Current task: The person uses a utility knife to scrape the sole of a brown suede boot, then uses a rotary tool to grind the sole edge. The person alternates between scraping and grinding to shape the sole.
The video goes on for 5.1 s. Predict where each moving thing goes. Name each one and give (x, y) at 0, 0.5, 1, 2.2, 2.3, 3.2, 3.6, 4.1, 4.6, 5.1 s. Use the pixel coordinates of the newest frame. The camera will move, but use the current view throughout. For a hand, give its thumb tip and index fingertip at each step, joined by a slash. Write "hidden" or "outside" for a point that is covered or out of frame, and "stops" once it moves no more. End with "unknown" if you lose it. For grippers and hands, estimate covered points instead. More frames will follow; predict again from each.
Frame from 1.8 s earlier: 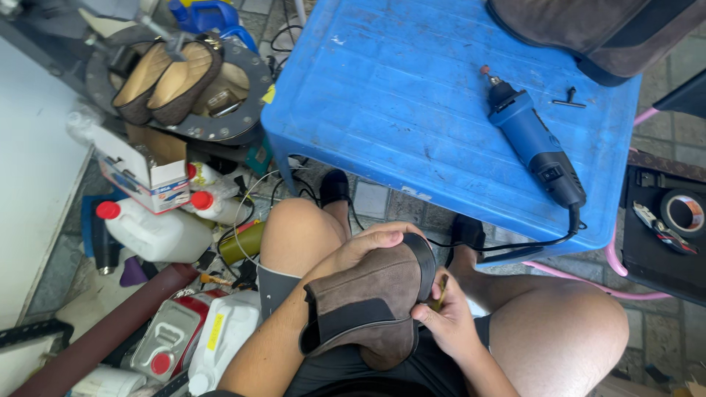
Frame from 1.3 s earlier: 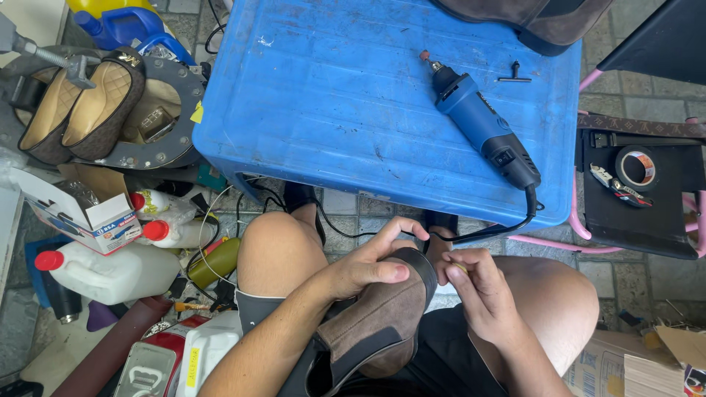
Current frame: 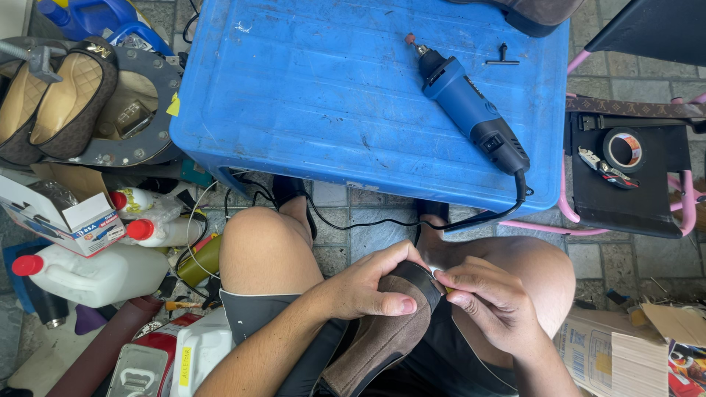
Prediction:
left hand: (411, 305)/(424, 275) (410, 295)/(424, 271) (412, 300)/(421, 272) (416, 309)/(425, 278) (416, 310)/(426, 278) (416, 316)/(429, 280) stops

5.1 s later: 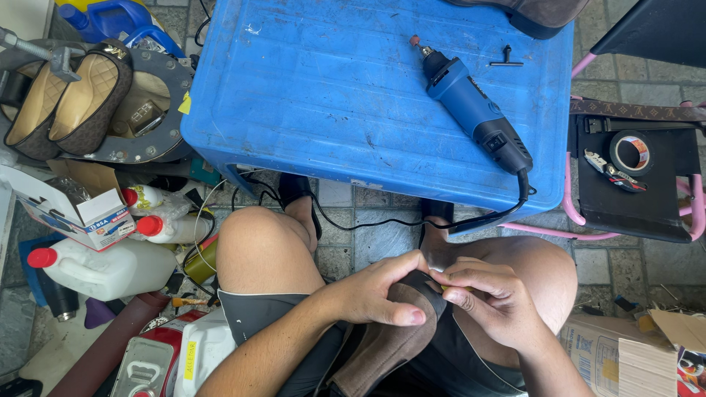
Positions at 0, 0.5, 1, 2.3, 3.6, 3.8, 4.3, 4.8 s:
brown suede ankle boot: (389, 337) (387, 336) (396, 344) (396, 344) (398, 349) stops
yellow utility knife blade: (440, 289) (446, 290) (446, 295) (449, 293) (451, 295) stops
left hand: (420, 317)/(434, 282) (417, 318)/(430, 285) (425, 332)/(438, 293) (428, 330)/(435, 295) (432, 339)/(447, 295) (434, 341)/(441, 299) (435, 337)/(448, 295) (437, 341)/(441, 302)
right hand: (445, 296)/(433, 275) (453, 300)/(439, 275) (452, 307)/(439, 283) (458, 303)/(443, 282) (459, 307)/(443, 285) (458, 306)/(442, 286) (461, 304)/(443, 285) (465, 307)/(444, 285)

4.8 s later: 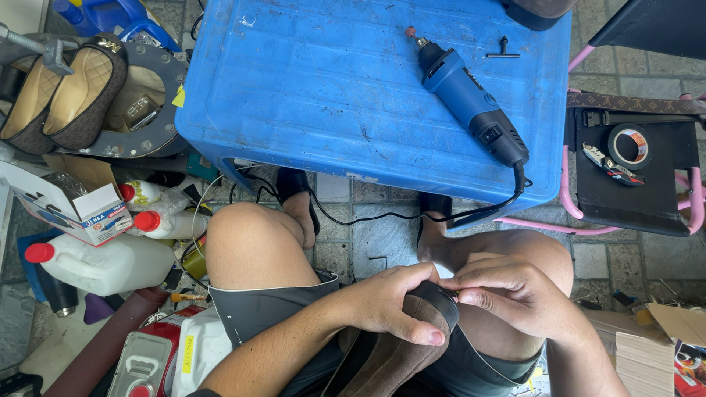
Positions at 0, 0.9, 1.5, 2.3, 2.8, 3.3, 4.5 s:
brown suede ankle boot: (398, 347) (400, 347) (400, 349) (400, 347) (401, 349) (395, 343) (299, 312)
yellow utility knife blade: (453, 293) (454, 293) (454, 293) (456, 293) (453, 291) hidden (403, 129)
left hand: (434, 337)/(439, 298) (436, 339)/(443, 298) (437, 342)/(444, 298) (436, 340)/(452, 293) (437, 343)/(446, 297) (428, 328)/(439, 289) (329, 286)/(301, 226)
right hand: (463, 302)/(441, 281) (462, 301)/(443, 281) (461, 302)/(443, 284) (467, 303)/(448, 283) (457, 299)/(443, 284) (477, 275)/(455, 263) (431, 119)/(447, 71)

